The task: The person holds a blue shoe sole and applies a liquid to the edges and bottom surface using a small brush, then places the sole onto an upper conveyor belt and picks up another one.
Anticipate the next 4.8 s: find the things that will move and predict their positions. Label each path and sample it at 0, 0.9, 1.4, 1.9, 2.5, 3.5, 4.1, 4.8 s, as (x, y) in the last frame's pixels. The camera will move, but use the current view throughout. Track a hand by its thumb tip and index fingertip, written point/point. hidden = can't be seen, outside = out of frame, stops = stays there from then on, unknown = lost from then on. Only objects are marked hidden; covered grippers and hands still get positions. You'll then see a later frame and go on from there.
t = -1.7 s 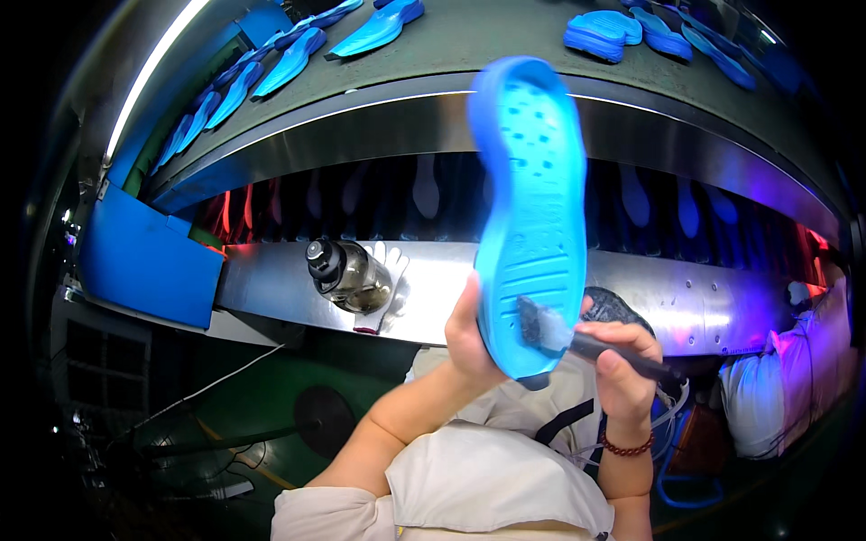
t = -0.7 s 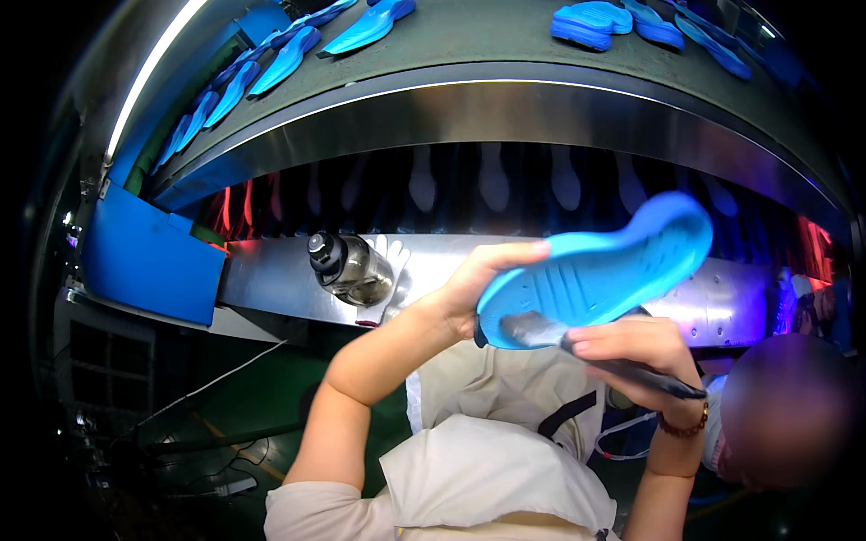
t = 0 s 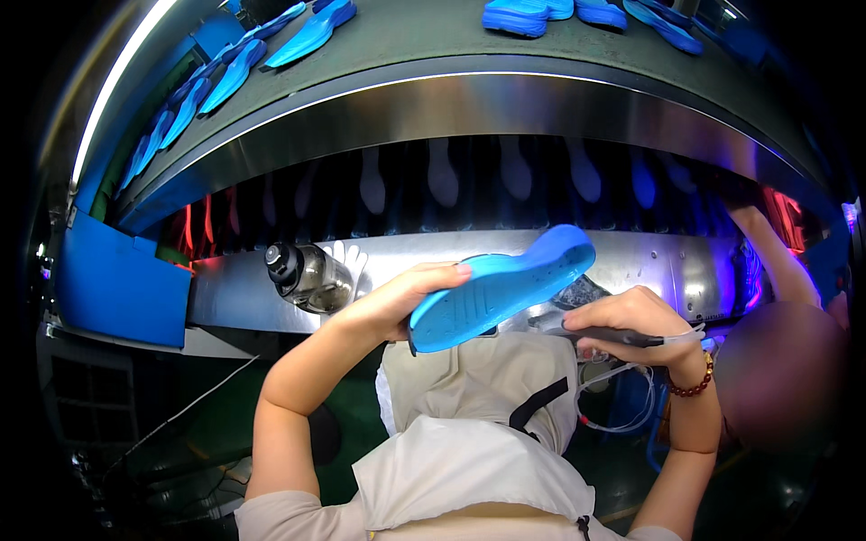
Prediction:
black-handled brush with feed tube: (609, 333) (607, 300) (619, 302) (635, 307) (538, 304) (573, 313) (587, 303) (603, 318)
blue shoe sole: (503, 289) (424, 10) (405, 6) stops
blue shoe sole: (525, 14) (525, 14) (529, 6) (490, 233) (505, 268) (490, 239) (493, 199) (564, 279)
left hand: (475, 266)/(495, 277) (357, 51)/(429, 35) (518, 48)/(502, 30) (442, 232)/(514, 229) (460, 246)/(522, 245) (413, 226)/(513, 208) (422, 219)/(512, 203) (521, 240)/(546, 273)
right hand: (585, 341)/(572, 321) (621, 298)/(608, 284) (618, 304)/(619, 285) (634, 308)/(631, 285) (525, 297)/(524, 283) (567, 325)/(562, 307) (584, 317)/(577, 296) (591, 338)/(581, 319)

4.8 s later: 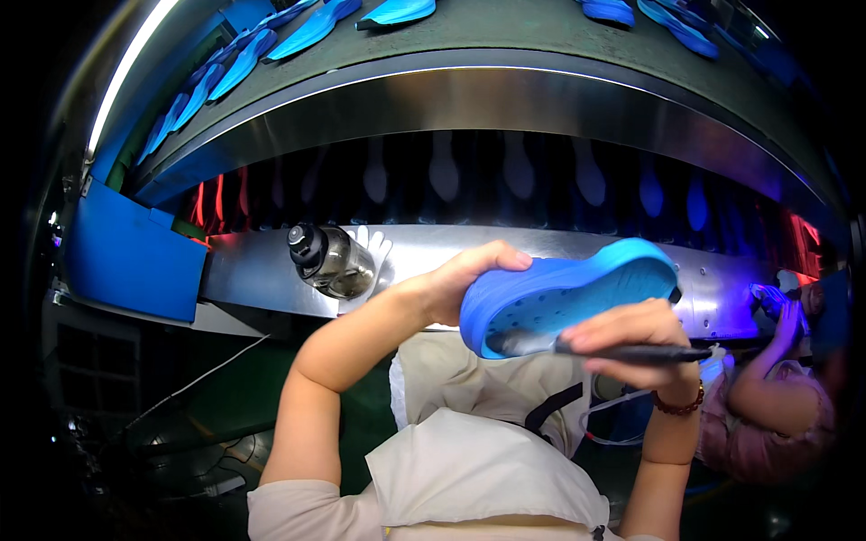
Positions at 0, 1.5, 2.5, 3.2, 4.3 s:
black-handled brush with feed tube: (602, 349) (578, 384) (563, 370) (593, 352) (658, 261)
blue shoe sole: (568, 298) (493, 255) (529, 170) (603, 259) (556, 284)
left hand: (524, 252)/(551, 287) (418, 215)/(514, 205) (463, 204)/(527, 187) (545, 224)/(574, 247) (514, 262)/(543, 272)
right hand: (587, 368)/(578, 349) (561, 372)/(556, 350) (560, 370)/(561, 346) (591, 366)/(578, 353) (645, 264)/(641, 252)

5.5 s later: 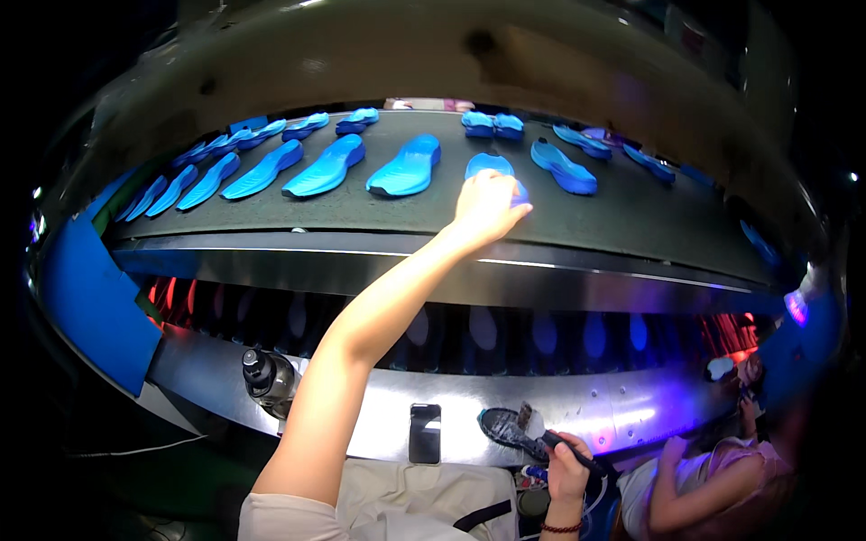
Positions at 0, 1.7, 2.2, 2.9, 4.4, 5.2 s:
black-handled brush with feed tube: (559, 442) (487, 460) (503, 492) (496, 481) (496, 430) (491, 494)
blue shoe sole: (492, 176) (453, 424) (429, 389) (475, 371) (445, 422) (418, 379)
left hand: (515, 205)/(504, 189) (406, 385)/(472, 391) (366, 368)/(450, 366) (416, 398)/(459, 391) (403, 379)/(461, 389) (366, 343)/(436, 343)
right hand: (556, 447)/(559, 432) (477, 460)/(475, 444) (487, 488)/(483, 476) (488, 490)/(480, 471) (481, 440)/(481, 427) (483, 496)/(476, 481)

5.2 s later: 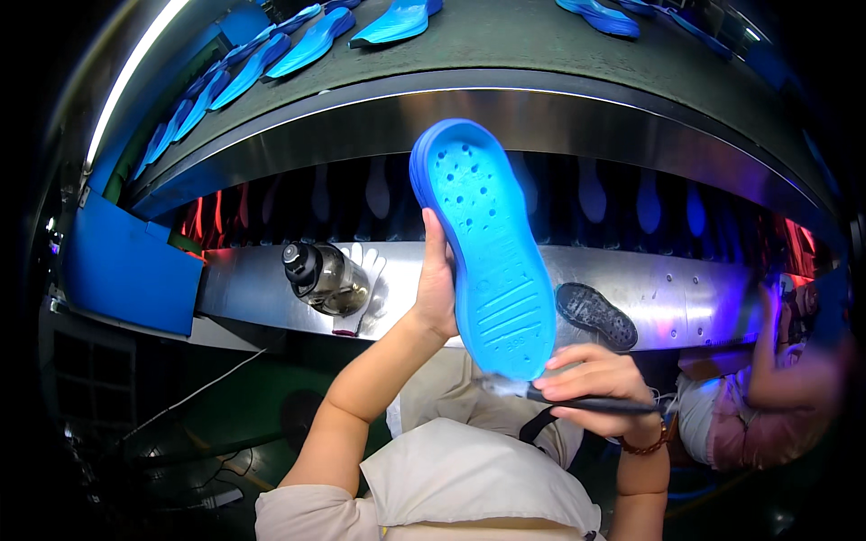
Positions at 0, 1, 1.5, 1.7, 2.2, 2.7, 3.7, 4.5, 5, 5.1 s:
black-handled brush with feed tube: (568, 398) (588, 351) (594, 402) (589, 399) (591, 345) (623, 300) (655, 313) (644, 310) (668, 306) (665, 313)
blue shoe sole: (487, 250) (554, 210) (568, 324) (554, 339) (558, 303) (509, 275) (511, 6) (484, 8) stops
blue shoe sole: (598, 16) (598, 16) (598, 16) (598, 16) (598, 16) (598, 16) (598, 16) (573, 7) (576, 133) (537, 232)
left hand: (416, 210)/(503, 204) (473, 218)/(539, 219) (547, 281)/(561, 299) (543, 298)/(551, 314) (514, 270)/(547, 287) (483, 264)/(514, 270) (496, 16)/(532, 33) (631, 72)/(619, 53) (508, 221)/(538, 185) (472, 250)/(535, 237)
right hand: (559, 398)/(553, 381) (572, 371)/(569, 351) (582, 402)/(568, 395) (589, 405)/(574, 397) (600, 350)/(591, 328) (621, 298)/(614, 287) (669, 324)/(665, 314) (652, 316)/(651, 306) (670, 313)/(671, 298) (669, 320)/(670, 301)

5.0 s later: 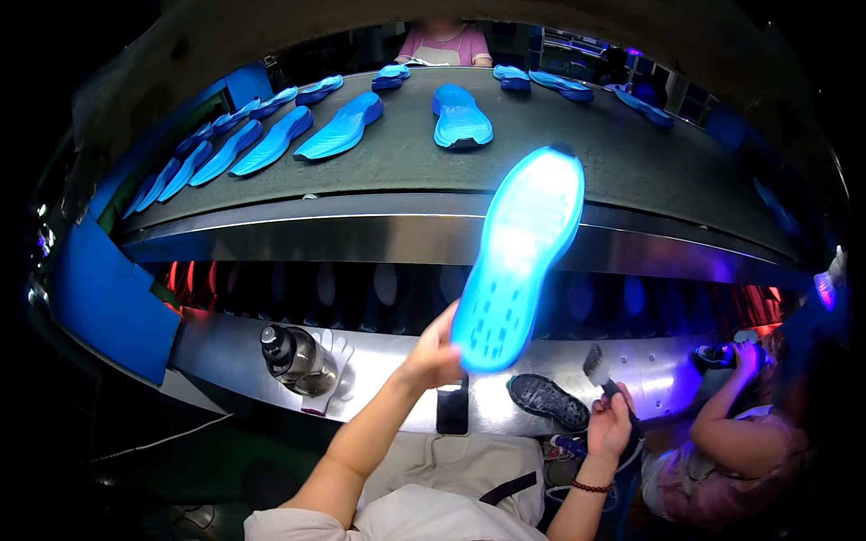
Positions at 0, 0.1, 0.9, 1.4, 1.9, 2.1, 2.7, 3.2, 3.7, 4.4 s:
black-handled brush with feed tube: (612, 390) (607, 398) (497, 437) (537, 404) (532, 430) (528, 421) (532, 414) (517, 457) (544, 449) (541, 404)
blue shoe sole: (517, 260) (481, 344) (453, 370) (479, 385) (452, 349) (438, 335) (457, 307) (528, 380) (495, 412) (471, 388)
left hand: (455, 338)/(486, 298) (424, 360)/(484, 342) (409, 335)/(468, 341) (425, 339)/(497, 344) (384, 326)/(480, 314) (368, 320)/(464, 299) (378, 326)/(472, 305) (471, 364)/(505, 374) (461, 375)/(483, 397) (426, 339)/(497, 345)
right hand: (613, 396)/(615, 382) (610, 404)/(612, 387) (486, 433)/(483, 420) (513, 411)/(507, 392) (516, 433)/(510, 417) (519, 433)/(516, 414) (533, 425)/(528, 407) (512, 466)/(501, 454) (541, 461)/(528, 451) (523, 414)/(523, 396)

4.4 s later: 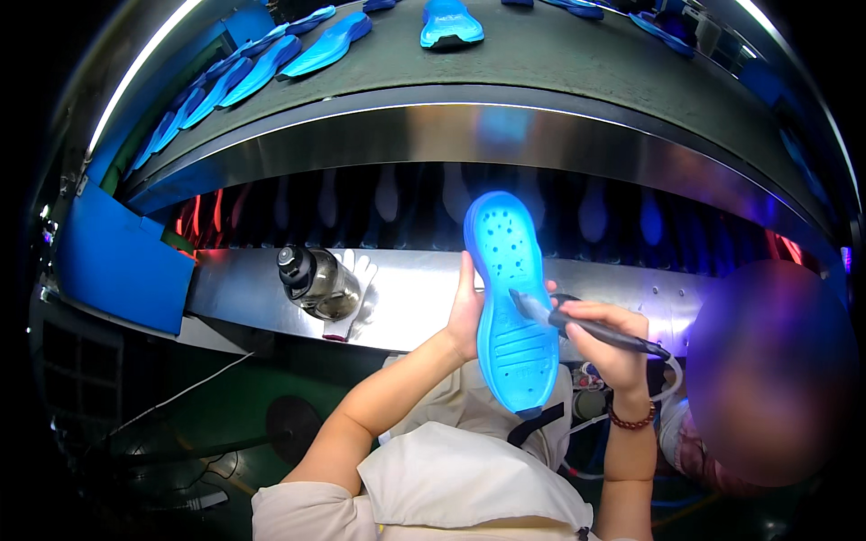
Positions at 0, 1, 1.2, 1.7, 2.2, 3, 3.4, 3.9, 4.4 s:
black-handled brush with feed tube: (587, 325) (581, 356) (571, 348) (569, 350) (568, 365) (613, 370) (575, 339) (579, 263) (553, 277)
blue shoe sole: (511, 303) (478, 248) (527, 231) (531, 212) (569, 279) (529, 319) (537, 290) (524, 285) (519, 284)
left hand: (461, 248)/(538, 257) (409, 210)/(510, 209) (459, 252)/(521, 240) (454, 230)/(518, 222) (504, 247)/(542, 264) (497, 288)/(511, 303) (504, 272)/(521, 281) (509, 276)/(524, 274) (502, 268)/(523, 276)
right hand: (568, 334)/(568, 314) (574, 373)/(570, 350) (561, 358)/(560, 333) (558, 363)/(558, 342) (556, 385)/(549, 369) (596, 377)/(583, 367) (556, 346)/(551, 335) (553, 251)/(551, 273) (535, 278)/(546, 258)

